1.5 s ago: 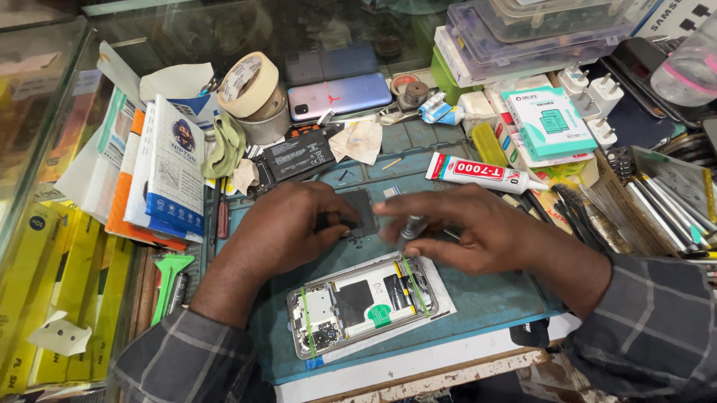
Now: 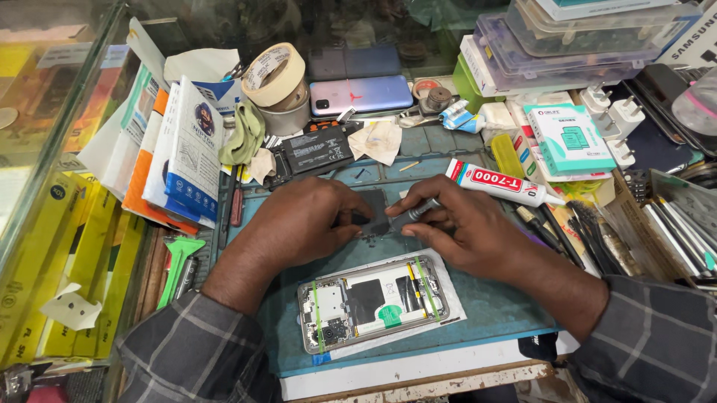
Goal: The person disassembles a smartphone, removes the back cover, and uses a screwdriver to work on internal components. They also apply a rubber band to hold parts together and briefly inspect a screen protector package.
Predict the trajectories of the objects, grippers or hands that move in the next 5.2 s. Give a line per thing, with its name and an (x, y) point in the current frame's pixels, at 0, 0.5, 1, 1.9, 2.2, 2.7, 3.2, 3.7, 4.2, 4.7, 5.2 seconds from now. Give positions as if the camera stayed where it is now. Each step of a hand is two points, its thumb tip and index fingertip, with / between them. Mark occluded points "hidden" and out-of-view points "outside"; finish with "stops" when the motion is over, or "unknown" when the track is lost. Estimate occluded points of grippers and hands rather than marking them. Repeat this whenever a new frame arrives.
gray precision screwdriver: (412, 214) (420, 204) (429, 198) (471, 198) (480, 258) (464, 262) (460, 255) (475, 250) (478, 253) (485, 256) (465, 238)
left hand: (355, 239)/(366, 219) (371, 242)/(382, 226) (380, 232)/(383, 224) (389, 270)/(391, 234) (382, 295)/(395, 249) (384, 302)/(393, 259) (382, 306)/(393, 259) (386, 336)/(375, 274) (390, 342)/(385, 265) stops
right hand: (412, 228)/(408, 203) (422, 216)/(424, 181) (430, 211)/(440, 172) (458, 221)/(478, 163) (472, 279)/(470, 223) (456, 285)/(455, 229) (452, 278)/(453, 219) (462, 269)/(472, 213) (462, 271)/(477, 220) (470, 271)/(487, 217) (457, 256)/(465, 203)

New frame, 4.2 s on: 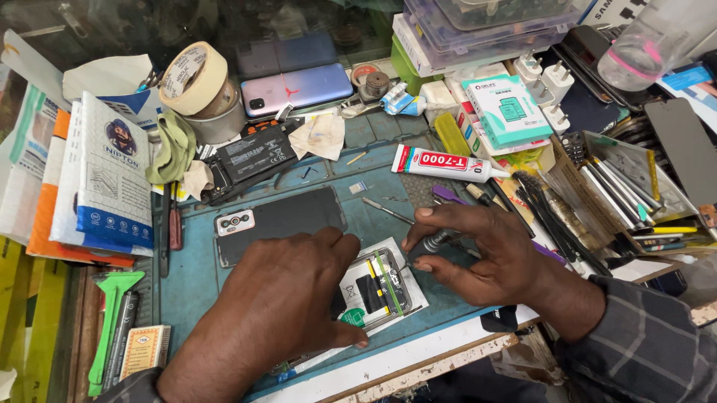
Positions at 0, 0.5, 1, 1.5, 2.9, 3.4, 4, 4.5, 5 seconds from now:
gray precision screwdriver: (429, 244) (437, 247) (416, 230) (404, 228) (401, 222) (405, 225) (400, 234) (413, 212) (417, 211)
left hand: (355, 348)/(340, 268) (351, 344)/(339, 267) (352, 347)/(342, 267) (354, 347)/(344, 268) (356, 350)/(348, 269) (354, 352)/(349, 267) (354, 350)/(349, 266) (354, 351)/(346, 271) (288, 238)/(290, 230)
right hand: (417, 263)/(423, 212) (425, 263)/(432, 208) (411, 249)/(411, 195) (407, 251)/(391, 191) (396, 248)/(378, 188) (396, 254)/(384, 192) (397, 257)/(377, 198) (406, 233)/(406, 166) (416, 228)/(417, 167)

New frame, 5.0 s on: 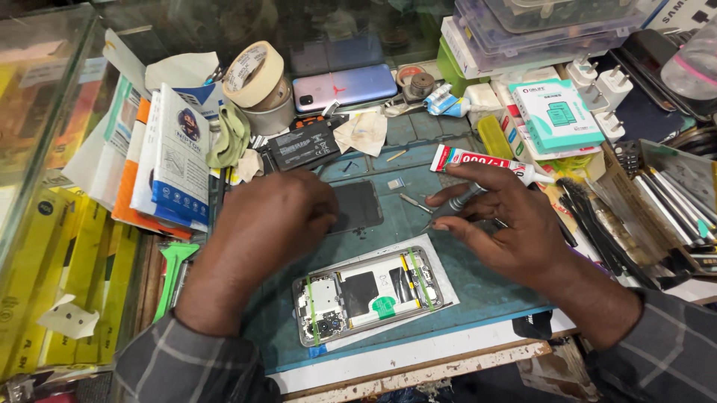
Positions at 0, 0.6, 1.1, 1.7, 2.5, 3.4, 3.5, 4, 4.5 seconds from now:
gray precision screwdriver: (451, 207) (446, 211) (449, 210) (453, 209) (464, 209) (460, 212) (465, 211) (458, 259) (375, 250)
left hand: (327, 224)/(329, 217) (362, 237)/(355, 239) (363, 222)/(366, 220) (385, 231)/(384, 217) (398, 223)/(412, 207) (402, 228)/(422, 203) (397, 227)/(417, 203) (375, 297)/(382, 244) (320, 284)/(309, 249)
right hand: (449, 224)/(454, 165) (447, 226)/(445, 171) (448, 224)/(448, 169) (449, 228)/(456, 168) (457, 226)/(483, 185) (452, 229)/(478, 178) (457, 232)/(482, 176) (461, 283)/(455, 230) (383, 275)/(364, 215)

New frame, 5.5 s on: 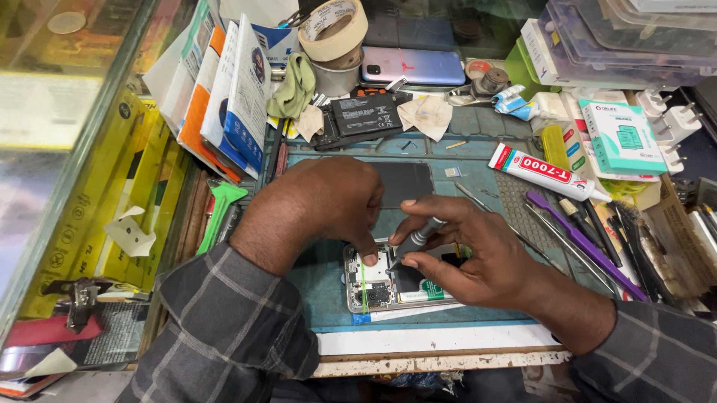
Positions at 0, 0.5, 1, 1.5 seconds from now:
gray precision screwdriver: (416, 240) (401, 256) (406, 249) (417, 244)
right hand: (408, 263)/(405, 203) (403, 274)/(385, 226) (403, 273)/(389, 212) (402, 273)/(392, 210)

